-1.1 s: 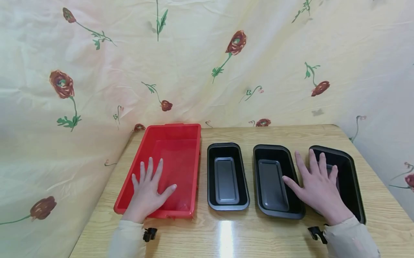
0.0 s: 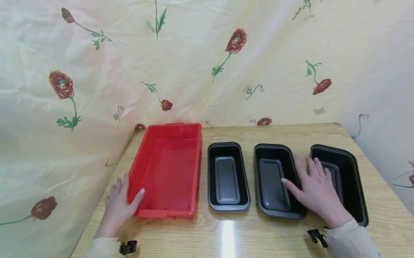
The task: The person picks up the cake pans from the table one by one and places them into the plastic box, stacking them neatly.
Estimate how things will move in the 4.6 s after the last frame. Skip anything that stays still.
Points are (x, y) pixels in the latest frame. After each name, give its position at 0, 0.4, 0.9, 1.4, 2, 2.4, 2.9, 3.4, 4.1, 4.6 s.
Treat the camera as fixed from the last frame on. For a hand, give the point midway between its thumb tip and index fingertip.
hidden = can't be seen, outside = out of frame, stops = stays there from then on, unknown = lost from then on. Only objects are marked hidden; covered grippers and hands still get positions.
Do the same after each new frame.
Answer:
left hand: (142, 183) (137, 185) (133, 187) stops
right hand: (296, 166) (294, 167) (290, 167) (282, 168) (272, 171) (266, 173) (258, 178) (252, 181) (250, 188) (251, 189)

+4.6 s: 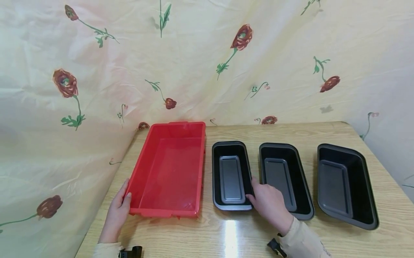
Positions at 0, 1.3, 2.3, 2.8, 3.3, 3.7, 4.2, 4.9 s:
small black loaf pan: (232, 176) (232, 175) (235, 168) (234, 164) (230, 161) (224, 159) (216, 157) (204, 156)
right hand: (257, 189) (257, 180) (262, 176) (261, 172) (258, 169) (251, 166) (243, 163) (231, 162)

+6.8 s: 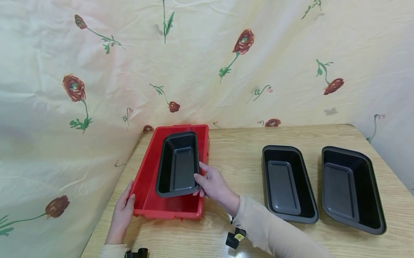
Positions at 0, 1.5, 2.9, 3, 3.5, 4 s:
right hand: (201, 168) (193, 177) (198, 178) (198, 177) (197, 176) (202, 178)

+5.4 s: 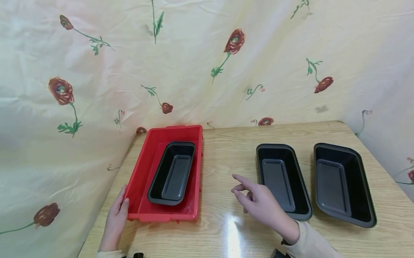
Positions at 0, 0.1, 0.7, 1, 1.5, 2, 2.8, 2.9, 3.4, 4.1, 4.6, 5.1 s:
right hand: (239, 184) (244, 184) (271, 185) (284, 188) (304, 191) (319, 196) (313, 200) stops

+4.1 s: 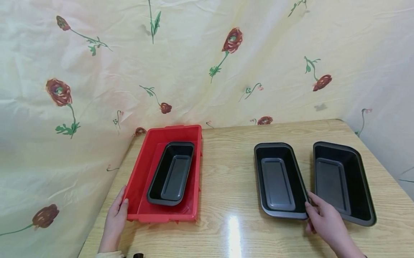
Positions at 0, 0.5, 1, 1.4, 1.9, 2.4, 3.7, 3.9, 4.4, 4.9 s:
medium black loaf pan: (280, 180) (279, 179) (279, 179) (279, 179) (278, 177) (275, 174) (264, 167) (262, 166) (258, 164) (252, 162)
right hand: (314, 198) (314, 199) (312, 197) (312, 197) (311, 194) (309, 190) (298, 183) (296, 181) (291, 179) (285, 177)

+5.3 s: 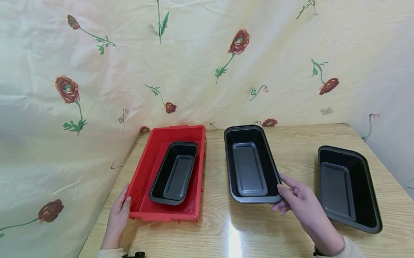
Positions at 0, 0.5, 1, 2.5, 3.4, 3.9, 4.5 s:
medium black loaf pan: (251, 163) (243, 163) (233, 166) (207, 164) (195, 162) (188, 163) (181, 165)
right hand: (284, 180) (276, 179) (264, 179) (236, 174) (222, 173) (213, 173) (203, 176)

